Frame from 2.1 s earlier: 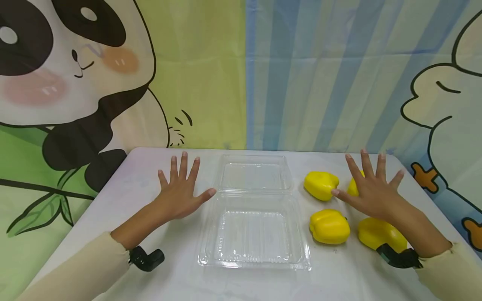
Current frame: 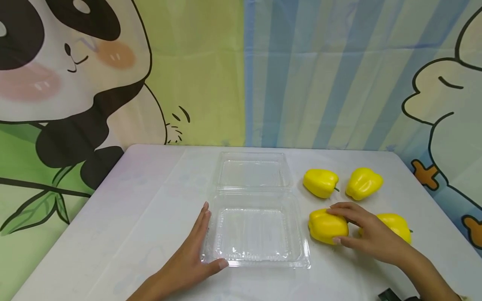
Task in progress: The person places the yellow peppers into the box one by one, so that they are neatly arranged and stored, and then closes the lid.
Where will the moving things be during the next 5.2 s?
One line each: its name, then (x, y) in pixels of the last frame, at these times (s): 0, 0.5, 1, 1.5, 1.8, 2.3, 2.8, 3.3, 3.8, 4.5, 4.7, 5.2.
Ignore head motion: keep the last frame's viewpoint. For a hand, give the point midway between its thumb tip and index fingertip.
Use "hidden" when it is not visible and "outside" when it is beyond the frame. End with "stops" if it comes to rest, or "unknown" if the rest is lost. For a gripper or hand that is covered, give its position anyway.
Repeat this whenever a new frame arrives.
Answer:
yellow bell pepper: (328, 227) (328, 228) (328, 225) (330, 216) (321, 217) (300, 222) (288, 226) (274, 232) (259, 235) (241, 236) (237, 236) (229, 238)
right hand: (328, 227) (327, 227) (328, 222) (332, 214) (325, 216) (303, 219) (291, 225) (276, 230) (260, 233) (241, 233) (236, 233) (227, 235)

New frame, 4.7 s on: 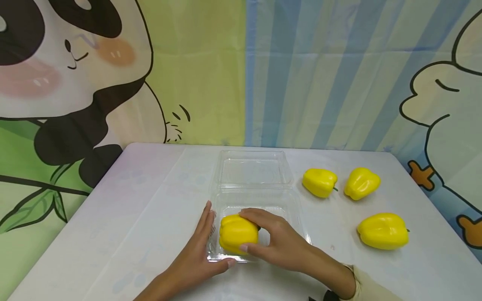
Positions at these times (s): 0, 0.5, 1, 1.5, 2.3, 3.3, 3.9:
right hand: (238, 232) (228, 233) (228, 239) (228, 239) (228, 237) (239, 215) (264, 197)

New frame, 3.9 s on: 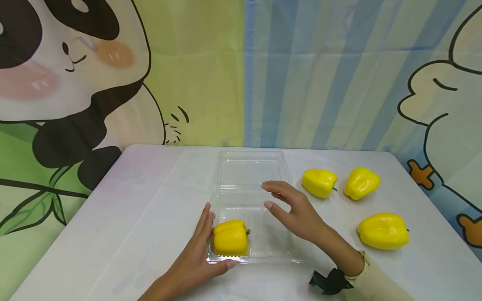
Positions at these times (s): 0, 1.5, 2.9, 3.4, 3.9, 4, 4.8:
yellow bell pepper: (319, 183) (319, 183) (317, 182) (317, 181) (315, 181) (315, 181) (308, 184)
right hand: (262, 197) (306, 171) (313, 181) (314, 180) (312, 179) (312, 179) (307, 184)

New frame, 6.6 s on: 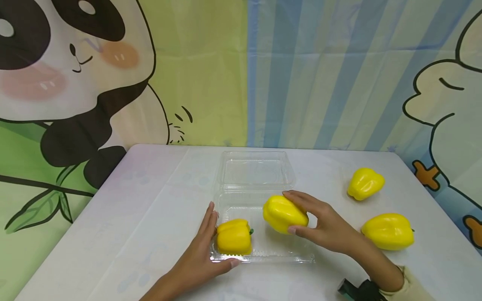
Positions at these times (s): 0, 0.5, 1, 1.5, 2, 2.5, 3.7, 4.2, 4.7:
yellow bell pepper: (285, 215) (281, 226) (278, 236) (275, 239) stops
right hand: (285, 212) (279, 224) (275, 236) (274, 236) (271, 238) (269, 236) (283, 227) (297, 226) (319, 224)

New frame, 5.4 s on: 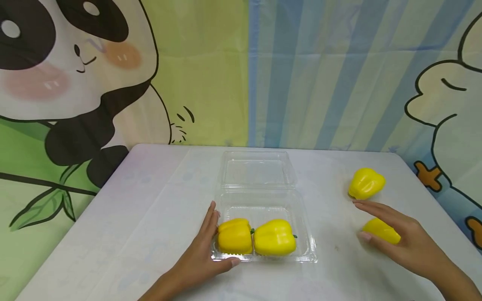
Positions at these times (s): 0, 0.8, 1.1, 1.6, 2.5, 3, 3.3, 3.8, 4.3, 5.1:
yellow bell pepper: (389, 232) (389, 232) (389, 232) (389, 232) (386, 231) (386, 224) (381, 222) (367, 217) (355, 215) (336, 216)
right hand: (356, 222) (385, 218) (390, 217) (390, 222) (390, 224) (392, 217) (386, 216) (372, 212) (361, 211) (342, 211)

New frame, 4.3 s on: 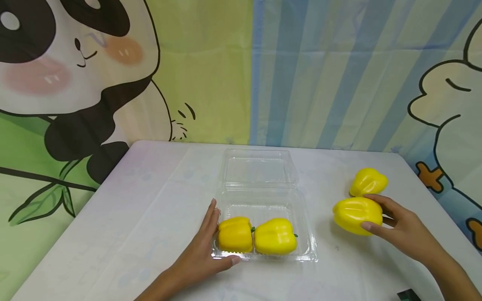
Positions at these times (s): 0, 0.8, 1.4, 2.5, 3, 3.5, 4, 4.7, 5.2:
yellow bell pepper: (358, 216) (339, 216) (326, 211) (301, 205) (289, 202) (275, 200) (267, 199) (252, 200) (246, 200)
right hand: (363, 211) (343, 211) (330, 206) (304, 198) (290, 196) (278, 194) (267, 193) (251, 195) (245, 195)

